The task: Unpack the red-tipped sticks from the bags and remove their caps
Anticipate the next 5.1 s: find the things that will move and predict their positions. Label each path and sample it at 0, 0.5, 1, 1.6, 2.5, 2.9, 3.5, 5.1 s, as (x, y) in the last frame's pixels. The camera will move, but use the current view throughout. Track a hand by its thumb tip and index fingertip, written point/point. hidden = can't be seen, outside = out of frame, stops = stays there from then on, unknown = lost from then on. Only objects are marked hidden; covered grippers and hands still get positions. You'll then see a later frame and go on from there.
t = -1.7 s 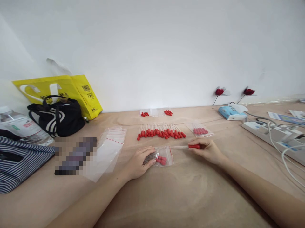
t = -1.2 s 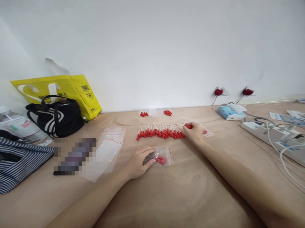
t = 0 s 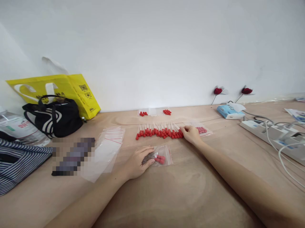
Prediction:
clear zip bag: (158, 157) (158, 157) (155, 157) (157, 154) (158, 153) (157, 152) (154, 154) (102, 159)
clear zip bag: (202, 130) (202, 130) (202, 130) (202, 130) (202, 130) (202, 130) (202, 130) (209, 125)
bunch of red-tipped sticks: (157, 159) (157, 159) (161, 156) (186, 133) (180, 130) (180, 131) (180, 131) hidden
left hand: (153, 160)/(155, 151) (153, 160)/(155, 151) (154, 157)/(156, 151) (153, 158)/(155, 150) (154, 161)/(156, 149) (150, 154)/(149, 145) (150, 154)/(149, 145) (109, 142)/(106, 139)
right hand: (181, 127)/(181, 134) (173, 147)/(174, 148) (161, 163)/(157, 155) (190, 134)/(189, 132) (176, 132)/(176, 129) (173, 141)/(174, 143) (164, 159)/(161, 150) (216, 121)/(212, 125)

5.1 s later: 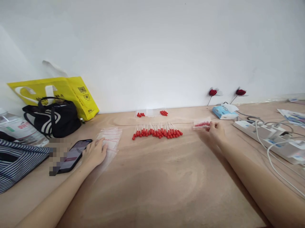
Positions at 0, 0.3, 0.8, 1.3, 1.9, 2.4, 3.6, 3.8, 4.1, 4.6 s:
clear zip bag: (99, 158) (99, 159) (85, 175) stops
clear zip bag: (202, 125) (181, 127) (151, 165) (154, 158) (154, 161) (153, 161) (152, 160) (152, 160) (153, 161) (154, 162)
left hand: (106, 143)/(103, 139) (102, 137)/(100, 135) (138, 151)/(142, 145) (158, 160)/(160, 150) (161, 151)/(166, 154) (160, 151)/(163, 155) (156, 149)/(161, 152) (157, 149)/(161, 152) (161, 152)/(163, 155) (161, 154)/(160, 158)
right hand: (209, 121)/(206, 125) (194, 125)/(195, 129) (158, 151)/(162, 150) (164, 159)/(165, 145) (164, 161)/(164, 145) (166, 159)/(164, 144) (169, 159)/(163, 159) (166, 158)/(165, 160) (165, 158)/(166, 159) (165, 158)/(168, 162)

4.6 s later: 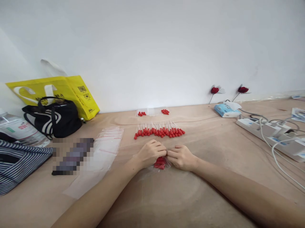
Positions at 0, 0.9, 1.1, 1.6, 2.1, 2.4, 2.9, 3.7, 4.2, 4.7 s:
clear zip bag: (158, 162) (158, 158) (158, 158) (158, 159) (157, 157) stops
bunch of red-tipped sticks: (159, 161) (159, 157) (160, 157) (159, 157) (158, 155) (159, 155) (160, 153) (169, 149) (168, 149) (170, 152)
left hand: (163, 153)/(163, 157) (154, 165)/(157, 151) (153, 165)/(157, 151) (154, 164)/(156, 152) (152, 161)/(156, 151) stops
right hand: (168, 157)/(171, 161) (170, 153)/(165, 158) (168, 156)/(161, 153) (168, 167)/(165, 156) (167, 157)/(160, 154) (166, 158)/(159, 152) (162, 158)/(162, 157) (168, 155)/(166, 150) (165, 150)/(166, 148) (171, 159)/(166, 153)

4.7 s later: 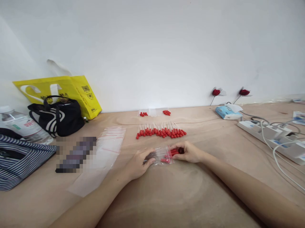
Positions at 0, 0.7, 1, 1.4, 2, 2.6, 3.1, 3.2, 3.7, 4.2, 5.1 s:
bunch of red-tipped sticks: (172, 151) (174, 149) (175, 149) (177, 148) (185, 137) (161, 124) (153, 130) (154, 131) (154, 130) (154, 130) hidden
right hand: (173, 159)/(168, 152) (175, 148)/(173, 144) (178, 152)/(174, 143) (181, 155)/(176, 147) (188, 137)/(185, 135) (161, 123)/(158, 122) (151, 132)/(152, 130) (153, 132)/(153, 130) (163, 126)/(162, 126) (167, 130)/(166, 130) (164, 156)/(168, 156)

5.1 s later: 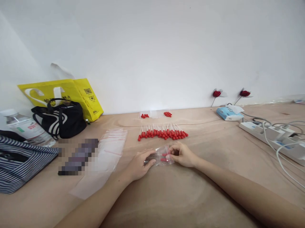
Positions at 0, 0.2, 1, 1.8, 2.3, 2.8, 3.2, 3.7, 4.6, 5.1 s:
clear zip bag: (160, 156) (160, 158) (161, 158) (155, 163) (148, 159) (123, 162) (100, 164) stops
pair of red-tipped sticks: (164, 157) (164, 160) (180, 146) (156, 126) (156, 131) hidden hidden hidden hidden hidden
clear stick with red cap: hidden hidden hidden hidden hidden (140, 135) (140, 135) (140, 135) (152, 131) (163, 149)
red rubber cap: hidden hidden hidden hidden hidden (139, 139) (139, 139) (139, 139) (148, 134) (158, 150)
left hand: (154, 161)/(157, 152) (155, 162)/(157, 153) (155, 162)/(158, 153) (148, 157)/(146, 160) (142, 153)/(140, 153) unknown
right hand: (167, 157)/(171, 158) (166, 167)/(170, 161) (183, 146)/(181, 142) (158, 126)/(154, 125) (156, 134)/(156, 131) (186, 152)/(182, 150) (182, 156)/(177, 151) (175, 161)/(169, 151) (177, 150)/(173, 145) (167, 150)/(163, 147)

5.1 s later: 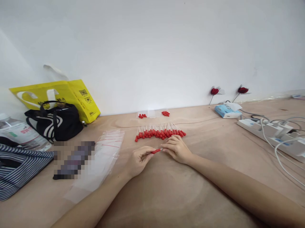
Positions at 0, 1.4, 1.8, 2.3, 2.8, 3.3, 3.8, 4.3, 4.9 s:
clear stick with red cap: (161, 149) (160, 152) (161, 153) (160, 153) (160, 153) (166, 146) (157, 141) (157, 140) (157, 146)
red rubber cap: (155, 151) (157, 153) (157, 153) (157, 154) (157, 153) (139, 147) (135, 146) stops
clear stick with red cap: (137, 137) (137, 137) (137, 137) (137, 137) (137, 137) (137, 137) (137, 137) (138, 136) (158, 158)
left hand: (153, 154)/(157, 151) (157, 154)/(161, 153) (156, 154)/(161, 153) (156, 155)/(160, 155) (154, 155)/(159, 155) (142, 147)/(142, 144) (140, 144)/(134, 142) (137, 139)/(135, 143) (149, 160)/(150, 162)
right hand: (164, 151)/(160, 147) (162, 153)/(160, 157) (163, 154)/(160, 157) (163, 154)/(161, 158) (164, 154)/(162, 157) (169, 146)/(167, 147) (159, 147)/(155, 145) (152, 147)/(152, 146) (170, 161)/(166, 151)

